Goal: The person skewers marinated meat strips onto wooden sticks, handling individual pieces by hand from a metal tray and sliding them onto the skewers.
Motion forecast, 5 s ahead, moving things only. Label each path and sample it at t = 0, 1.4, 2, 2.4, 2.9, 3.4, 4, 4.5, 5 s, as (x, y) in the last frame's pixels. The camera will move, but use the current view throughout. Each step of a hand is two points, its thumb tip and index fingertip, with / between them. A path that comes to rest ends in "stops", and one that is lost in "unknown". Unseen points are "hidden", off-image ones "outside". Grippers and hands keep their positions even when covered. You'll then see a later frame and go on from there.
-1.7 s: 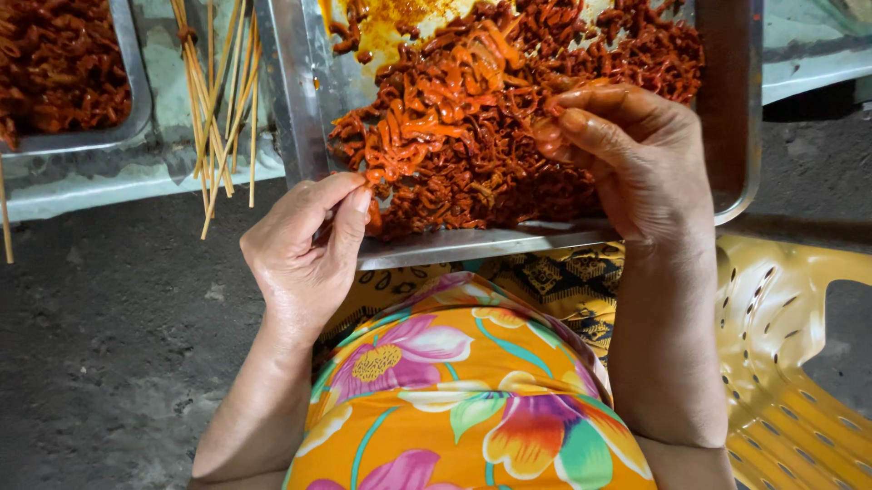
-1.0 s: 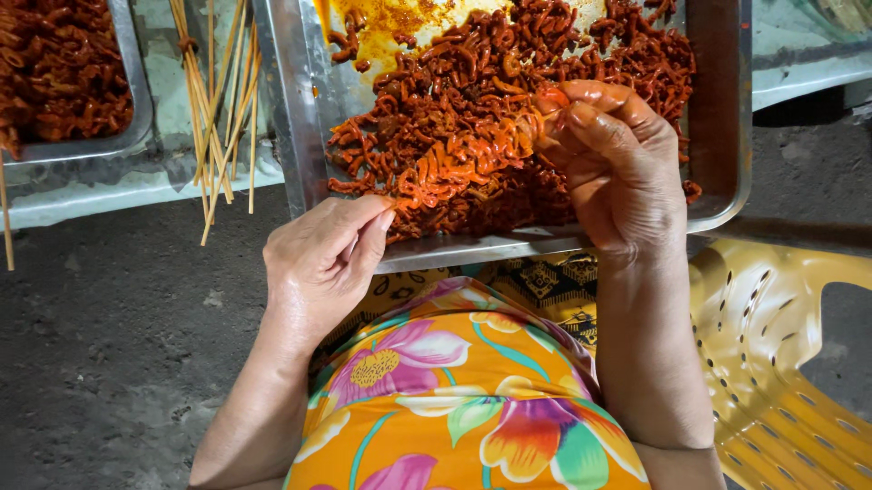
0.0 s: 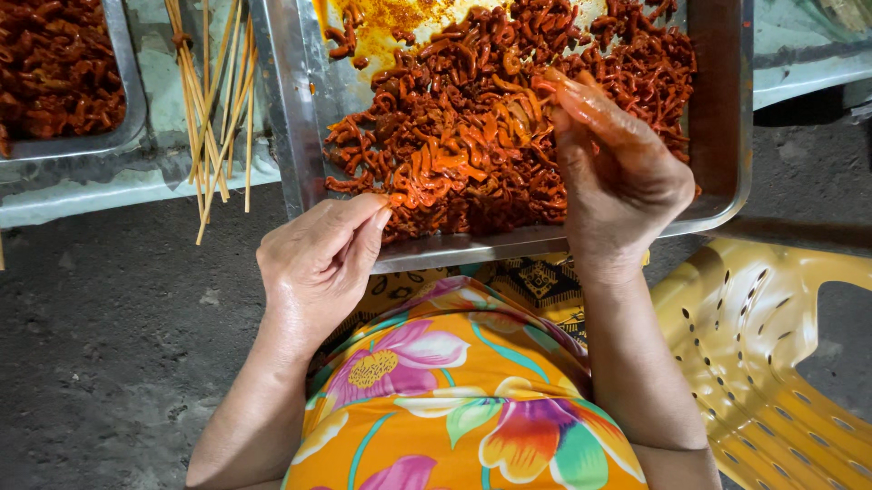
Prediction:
wooden skewer threaded with orange meat: (466, 151) (434, 116) (433, 121) (431, 121) (438, 126) (447, 125) stops
left hand: (383, 209)/(377, 201) (364, 209)/(356, 194) (359, 212)/(350, 199) (359, 212)/(350, 196) (360, 211)/(354, 198) (364, 209)/(358, 201) stops
right hand: (561, 131)/(587, 95) (438, 240)/(441, 188) (616, 100)/(610, 74) (625, 135)/(637, 116) (585, 183)/(592, 143) (593, 152)/(596, 112) (558, 174)/(568, 154) (537, 158)/(546, 143) (538, 154)/(552, 142)

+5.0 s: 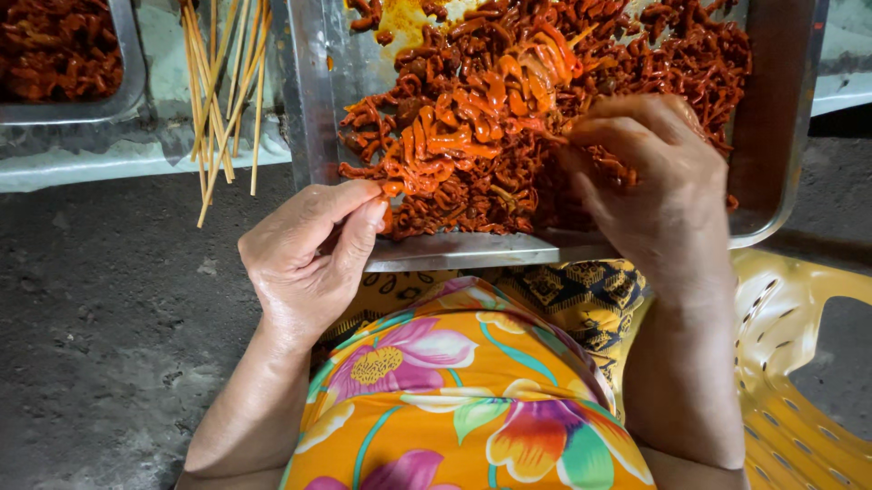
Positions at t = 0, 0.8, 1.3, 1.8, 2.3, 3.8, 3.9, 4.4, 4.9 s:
wooden skewer threaded with orange meat: (477, 110) (473, 112) (477, 114) (477, 132) (500, 160) (487, 131) (488, 130) (500, 143) (499, 145)
thin orange marinated meat strip: hidden hidden (576, 130) (599, 132) (588, 121) hidden hidden hidden hidden
left hand: (376, 201)/(371, 189) (376, 199)/(370, 190) (378, 198)/(372, 187) (385, 200)/(380, 188) (403, 211)/(401, 204) (397, 201)/(388, 193) (400, 200)/(391, 191) (407, 203)/(398, 195) (407, 204)/(401, 194)
right hand: (565, 150)/(582, 139) (595, 220)/(594, 192) (597, 131)/(606, 110) (621, 130)/(630, 100) (621, 125)/(623, 99) (614, 122)/(596, 119) (611, 126)/(587, 120) (626, 110)/(623, 95) (615, 115)/(631, 101)

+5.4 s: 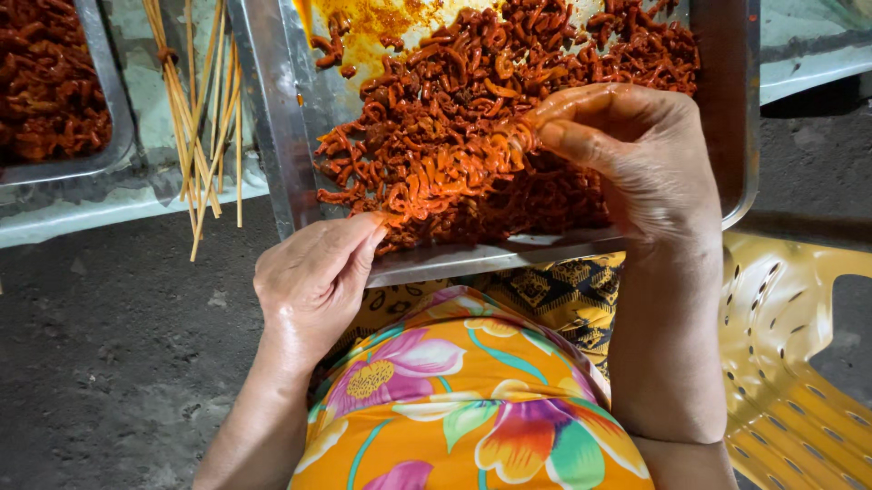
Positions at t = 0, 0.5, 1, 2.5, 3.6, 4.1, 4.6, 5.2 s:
wooden skewer threaded with orange meat: (458, 167) (455, 166) (454, 153) (446, 106) (470, 130) (471, 139) (468, 145) (477, 153)
left hand: (381, 225)/(373, 222) (380, 229)/(370, 223) (374, 229)/(368, 216) (383, 200)/(399, 204) (391, 202)/(399, 201) (395, 204)/(402, 201) (395, 209)/(400, 203) (405, 217)/(397, 199)
right hand: (553, 131)/(555, 109) (514, 147)/(516, 117) (575, 136)/(537, 74) (558, 119)/(531, 73) (541, 117)/(528, 107) (534, 114)/(522, 105) (539, 126)/(524, 144) (581, 95)/(543, 74)

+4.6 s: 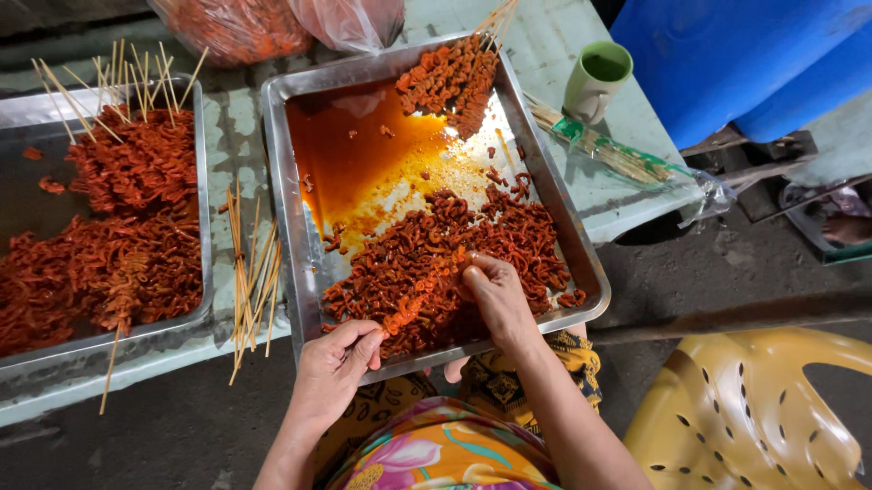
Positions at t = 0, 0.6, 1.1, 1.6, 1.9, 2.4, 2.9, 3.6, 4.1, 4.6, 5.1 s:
wooden skewer threaded with orange meat: (424, 290) (424, 291) (426, 293) (394, 254) (375, 171) (373, 169) (459, 246) (449, 261) (430, 257) (428, 252) (452, 265)
left hand: (379, 338)/(384, 336) (382, 337)/(376, 326) (384, 335)/(376, 325) (326, 306)/(327, 294) (302, 211)/(302, 204) (298, 212)/(295, 205) (377, 297)/(374, 285) (387, 314)/(383, 305) (375, 320)/(379, 311) (374, 317)/(369, 306) (394, 325)/(388, 314)
right hand: (467, 272)/(461, 284) (476, 249)/(456, 242) (466, 253)/(452, 248) (469, 280)/(468, 253) (435, 329)/(430, 307) (427, 333)/(423, 312) (449, 272)/(456, 253) (433, 289)/(442, 263) (472, 262)/(456, 249) (462, 273)/(455, 257) (448, 282)/(451, 267)

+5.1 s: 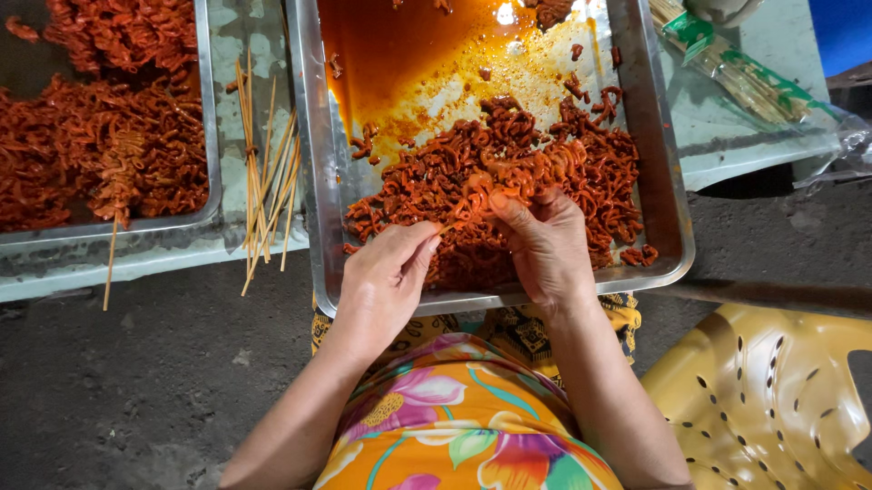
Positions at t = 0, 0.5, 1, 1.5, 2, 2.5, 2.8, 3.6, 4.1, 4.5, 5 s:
wooden skewer threaded with orange meat: (518, 181) (515, 181) (509, 186) (494, 195) (493, 199) (481, 204) (469, 205) (373, 155) stops
left hand: (438, 243)/(433, 229) (434, 245)/(434, 230) (429, 246)/(431, 231) (422, 250)/(424, 234) (418, 256)/(420, 241) (412, 259)/(414, 243) (404, 258)/(406, 243) (340, 226)/(337, 216) stops
right hand: (506, 200)/(511, 182) (500, 204)/(503, 172) (517, 188)/(519, 192) (549, 168)/(530, 145) (525, 182)/(520, 165) (546, 166)/(531, 152) (533, 167)/(520, 153) (488, 252)/(489, 231) (530, 222)/(530, 207) (457, 223)/(453, 210) (456, 221)/(457, 208)

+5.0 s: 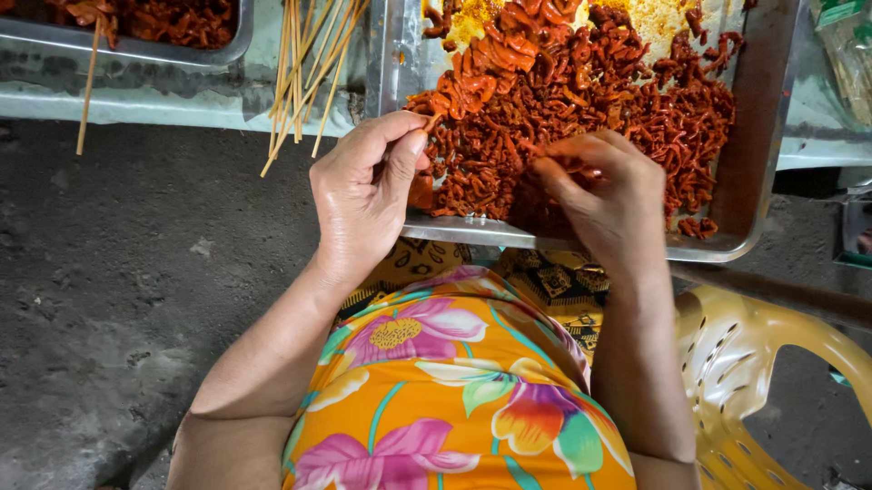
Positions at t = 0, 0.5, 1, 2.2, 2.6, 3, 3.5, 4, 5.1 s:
right hand: (541, 162)/(547, 147) (613, 168)/(622, 150) (505, 170)/(525, 136) (546, 156)/(546, 144) (519, 159)/(524, 147) (532, 181)/(533, 155) (657, 193)/(695, 160) (564, 201)/(558, 173) (627, 196)/(591, 164)

